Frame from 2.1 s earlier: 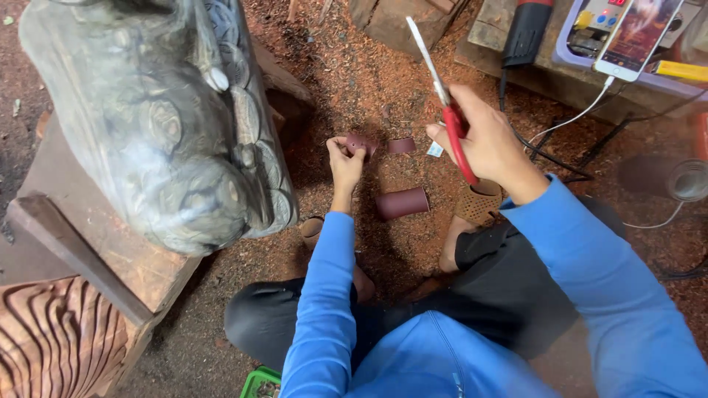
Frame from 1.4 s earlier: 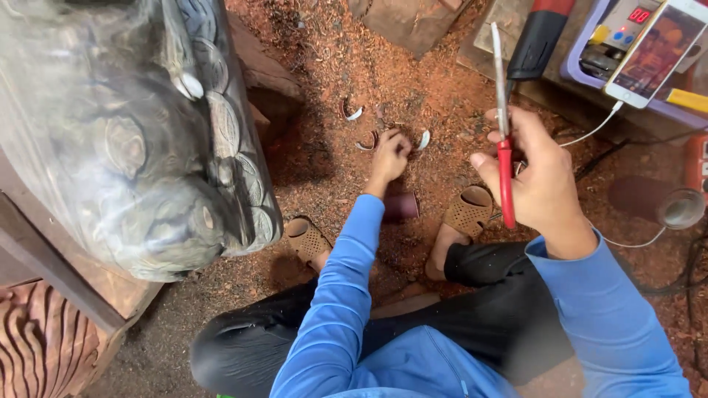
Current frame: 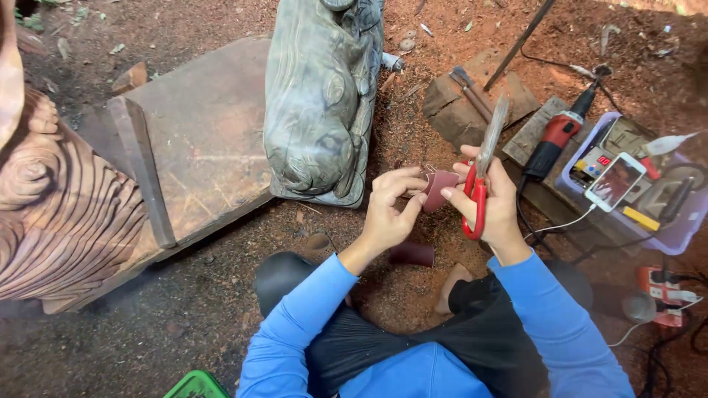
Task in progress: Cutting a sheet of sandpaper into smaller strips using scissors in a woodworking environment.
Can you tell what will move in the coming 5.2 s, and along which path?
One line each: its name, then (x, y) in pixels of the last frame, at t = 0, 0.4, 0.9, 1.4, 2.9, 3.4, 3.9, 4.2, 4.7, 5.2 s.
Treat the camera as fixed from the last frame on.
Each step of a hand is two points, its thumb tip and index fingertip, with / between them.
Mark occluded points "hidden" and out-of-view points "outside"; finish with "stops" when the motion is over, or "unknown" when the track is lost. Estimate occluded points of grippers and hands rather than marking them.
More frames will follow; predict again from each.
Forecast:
red-handled scissors: (479, 177) (463, 194) (477, 183) (469, 181) (462, 176) (470, 167) (501, 165) (495, 161) (458, 174) (471, 171)
narrow maroon sandpaper strip: (439, 188) (437, 184) (441, 177) (418, 170) (396, 173) (422, 176) (435, 180) (435, 185) (436, 205) (424, 187)
left hand: (422, 197)/(427, 188) (427, 189)/(430, 172) (439, 182)/(446, 166) (417, 172)/(430, 155) (389, 162)/(386, 159) (409, 171)/(403, 157) (408, 173)/(408, 167) (409, 178)/(411, 176) (430, 197)/(431, 195) (414, 184)/(413, 183)
right hand: (443, 192)/(466, 150) (437, 193)/(457, 157) (447, 183)/(464, 154) (457, 199)/(453, 174) (435, 194)/(442, 168) (442, 186)/(454, 159) (462, 180)/(483, 151) (462, 186)/(474, 155) (439, 200)/(441, 170) (444, 192)/(452, 164)

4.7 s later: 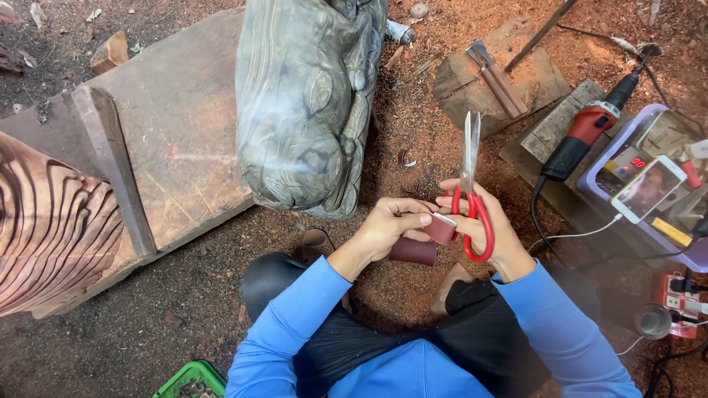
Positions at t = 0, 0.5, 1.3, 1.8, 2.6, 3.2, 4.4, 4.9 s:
red-handled scissors: (466, 192) (481, 190) (494, 197) (495, 193) (494, 197) (465, 201) (437, 216) (436, 217)
narrow maroon sandpaper strip: (438, 228) (425, 205) (441, 206) (442, 209) (440, 208) (399, 174) (400, 180) (402, 183)
left hand: (431, 220)/(433, 216) (414, 200)/(413, 198) (430, 207)/(427, 192) (432, 207)/(432, 200) (436, 211)/(437, 198) (398, 173)/(401, 168) (405, 177)/(406, 177) (406, 179)/(408, 179)
right hand: (442, 222)/(445, 185) (448, 213)/(459, 178) (448, 209)/(471, 180) (451, 210)/(473, 180) (450, 210)/(473, 180) (447, 212)/(450, 183) (429, 242)/(418, 192) (435, 246)/(418, 197)

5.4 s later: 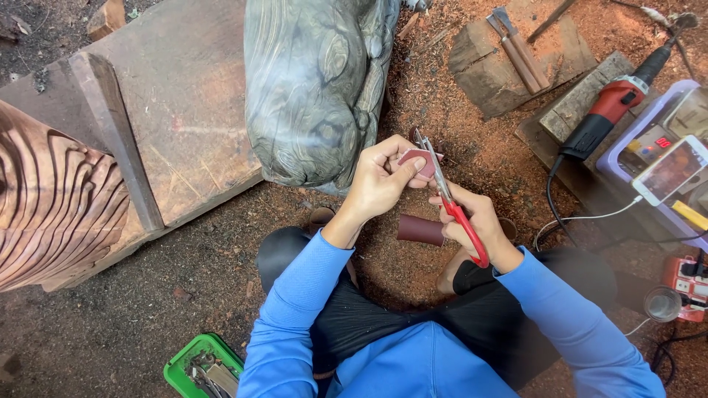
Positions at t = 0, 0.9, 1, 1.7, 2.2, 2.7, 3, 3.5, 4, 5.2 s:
red-handled scissors: (448, 200) (459, 198) (464, 198) (468, 197) (509, 166) (462, 184) (441, 194) (442, 194) (445, 197) (524, 163)
narrow maroon sandpaper strip: (417, 163) (436, 173) (438, 170) (453, 178) (446, 156) (419, 142) (422, 140) (431, 150) (430, 149) (460, 181)
left hand: (423, 158)/(426, 157) (431, 174)/(432, 176) (433, 171)/(430, 167) (442, 177)/(445, 176) (431, 163)/(432, 158) (413, 152)/(411, 149) (418, 152)/(413, 151) (427, 162)/(423, 161) (426, 159)/(423, 160) (451, 202)/(452, 171)
right hand: (444, 231)/(429, 179) (454, 227)/(442, 202) (457, 228)/(445, 201) (459, 227)/(447, 195) (473, 175)/(497, 132) (441, 200)/(444, 159) (425, 211)/(428, 167) (431, 222)/(427, 176) (444, 221)/(427, 187) (482, 191)/(494, 158)

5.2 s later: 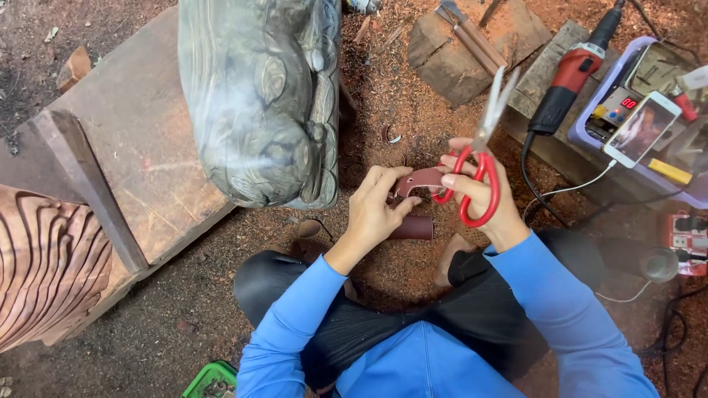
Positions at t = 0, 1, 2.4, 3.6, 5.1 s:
red-handled scissors: (479, 150) (486, 151) (434, 180) (426, 214) (495, 158)
narrow maroon sandpaper strip: (421, 179) (425, 172) (383, 172) (383, 174) (390, 166)
wide maroon sandpaper sheet: (413, 228) (413, 228) (413, 228) (413, 228) (430, 194)
left hand: (417, 201)/(411, 170) (414, 187)/(410, 177) (379, 181)/(370, 166) (379, 177)/(372, 172) (392, 188)/(390, 175)
right hand: (442, 186)/(451, 150) (445, 174)/(469, 133) (428, 200)/(428, 189) (427, 238)/(423, 217) (454, 191)/(469, 151)

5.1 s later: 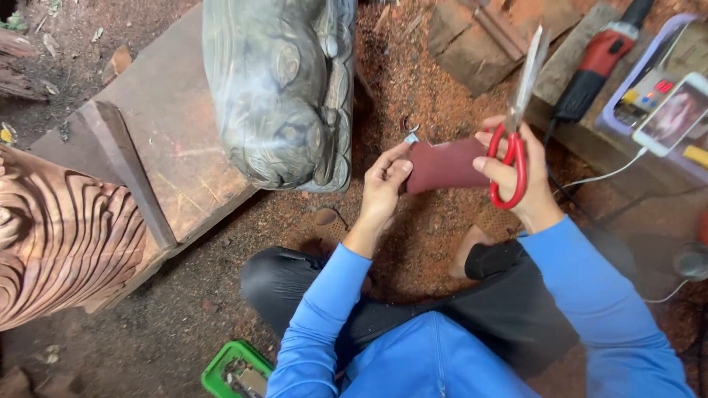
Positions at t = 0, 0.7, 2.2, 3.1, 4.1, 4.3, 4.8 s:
red-handled scissors: (512, 128) (467, 147) (476, 135) (485, 131) (451, 175) (476, 135) (481, 133)
wide maroon sandpaper sheet: (447, 165) (433, 157) (422, 172) (430, 174) (331, 99) (402, 128) (419, 127)
left hand: (411, 161)/(408, 149) (434, 166)/(425, 156) (423, 173)/(420, 171) (424, 180)/(422, 177) (346, 109)/(346, 130) (391, 136)/(389, 140) (408, 159)/(405, 163)
right hand: (470, 162)/(487, 123) (441, 162)/(460, 124) (445, 159)/(461, 120) (451, 156)/(466, 118) (429, 193)/(431, 162) (435, 163)/(450, 129) (443, 155)/(459, 126)

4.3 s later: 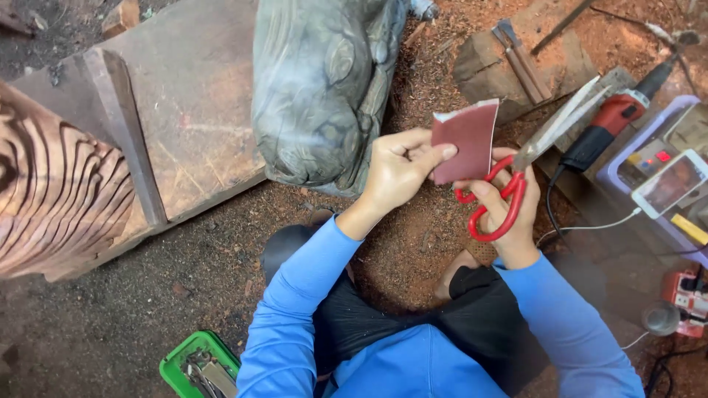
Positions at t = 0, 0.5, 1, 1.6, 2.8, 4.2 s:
red-handled scissors: (520, 165) (525, 165) (515, 161) (455, 204) (456, 201) (530, 162)
wide maroon sandpaper sheet: (464, 143) (471, 145) (458, 138) (429, 113) (432, 117) (453, 138)
left hand: (450, 149)/(447, 152) (448, 174)/(444, 177) (444, 163)/(434, 171) (420, 141)/(420, 143) (425, 145)/(418, 152) (441, 164)/(430, 173)
right hand: (475, 184)/(493, 154) (481, 177)/(504, 154) (476, 174)/(495, 150) (436, 222)/(440, 188) (449, 225)/(440, 191) (485, 177)/(506, 149)

